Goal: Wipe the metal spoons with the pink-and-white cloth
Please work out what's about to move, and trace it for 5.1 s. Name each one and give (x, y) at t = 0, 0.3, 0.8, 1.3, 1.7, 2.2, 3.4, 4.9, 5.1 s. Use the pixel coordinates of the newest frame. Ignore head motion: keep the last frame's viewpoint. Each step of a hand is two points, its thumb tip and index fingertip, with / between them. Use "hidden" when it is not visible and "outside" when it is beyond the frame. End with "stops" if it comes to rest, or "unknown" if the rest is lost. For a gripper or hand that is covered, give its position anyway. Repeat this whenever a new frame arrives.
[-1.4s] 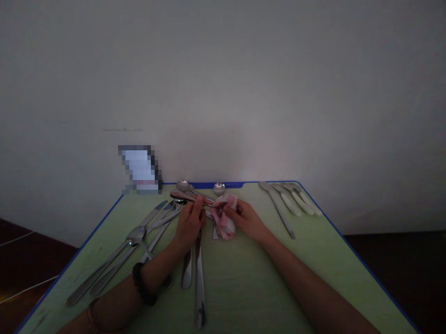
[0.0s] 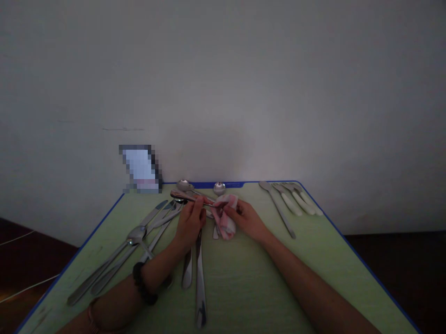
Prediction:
long-handled metal spoon: (202, 202) (203, 202) (223, 211) (228, 217) (226, 215) (225, 214) stops
pink-and-white cloth: (224, 216) (226, 216) (241, 199) (239, 198) (237, 198) (232, 196) stops
left hand: (205, 196)/(210, 204) (207, 196)/(212, 204) (215, 223)/(228, 212) (229, 233)/(236, 232) (225, 223)/(233, 229) (225, 229)/(233, 233) (225, 229)/(234, 234) (224, 229)/(230, 237) (223, 230)/(229, 240)
right hand: (225, 207)/(218, 205) (225, 207)/(219, 205) (241, 192)/(238, 194) (243, 189)/(240, 194) (245, 197)/(242, 193) (235, 196)/(231, 196) (233, 195)/(231, 189) (231, 191)/(229, 190) (231, 191)/(229, 189)

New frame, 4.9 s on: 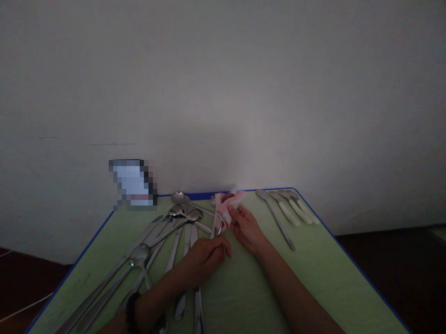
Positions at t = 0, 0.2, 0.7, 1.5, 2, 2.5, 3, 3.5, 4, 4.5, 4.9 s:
pink-and-white cloth: (226, 209) (227, 209) (227, 210) (228, 210) (228, 211) (227, 210) (227, 210) (227, 210) (227, 210) (236, 204) (229, 209)
left hand: (222, 248)/(229, 256) (221, 249)/(229, 259) (221, 250)/(230, 259) (229, 246)/(232, 245) (229, 251)/(232, 252) (229, 251)/(231, 257) (228, 250)/(231, 258) (229, 251)/(231, 257) (228, 251)/(231, 259) (221, 232)/(227, 236) (222, 232)/(226, 241)
right hand: (228, 207)/(226, 204) (229, 207)/(226, 203) (229, 207)/(226, 204) (232, 205)/(228, 204) (232, 205)/(227, 205) (231, 205)/(226, 204) (230, 205)/(226, 205) (230, 206)/(225, 204) (230, 205)/(225, 204) (237, 200)/(233, 200) (232, 205)/(227, 206)

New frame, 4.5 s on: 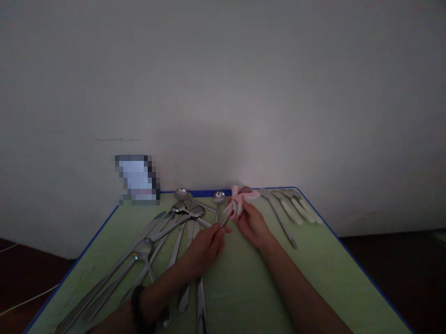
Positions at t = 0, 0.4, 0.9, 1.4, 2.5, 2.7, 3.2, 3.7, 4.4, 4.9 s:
pink-and-white cloth: (238, 201) (232, 206) (234, 206) (230, 210) (236, 207) (232, 210) (229, 213) stops
left hand: (224, 229)/(229, 233) (224, 229)/(229, 237) (224, 237)/(225, 250) unknown
right hand: (240, 197)/(236, 198) (235, 202)/(230, 203) (235, 201)/(232, 202) (232, 207)/(227, 206) (239, 200)/(233, 202) (234, 207)/(227, 208) (232, 211)/(224, 212) stops

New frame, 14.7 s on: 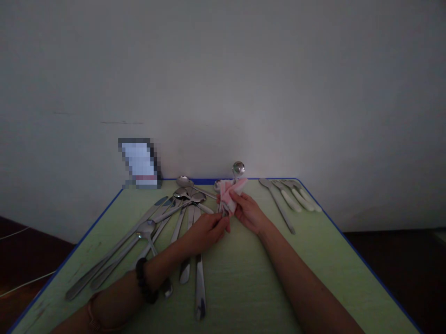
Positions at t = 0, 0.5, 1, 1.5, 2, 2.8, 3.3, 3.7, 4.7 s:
pink-and-white cloth: (229, 195) (228, 195) (228, 195) (232, 193) (244, 187) (250, 189) (250, 186) (247, 189) (242, 194)
left hand: (230, 219)/(228, 232) (230, 219)/(228, 233) (229, 219)/(228, 232) (227, 224)/(225, 236) (225, 234)/(222, 245) (229, 218)/(233, 217) (230, 219)/(235, 217) (227, 220)/(234, 217) (229, 223)/(235, 226)
right hand: (230, 190)/(224, 192) (230, 190)/(224, 192) (230, 191)/(224, 193) (234, 186)/(228, 187) (245, 182)/(243, 179) (247, 184)/(246, 183) (255, 180)/(244, 186) (246, 185)/(245, 187) (241, 186)/(234, 189)

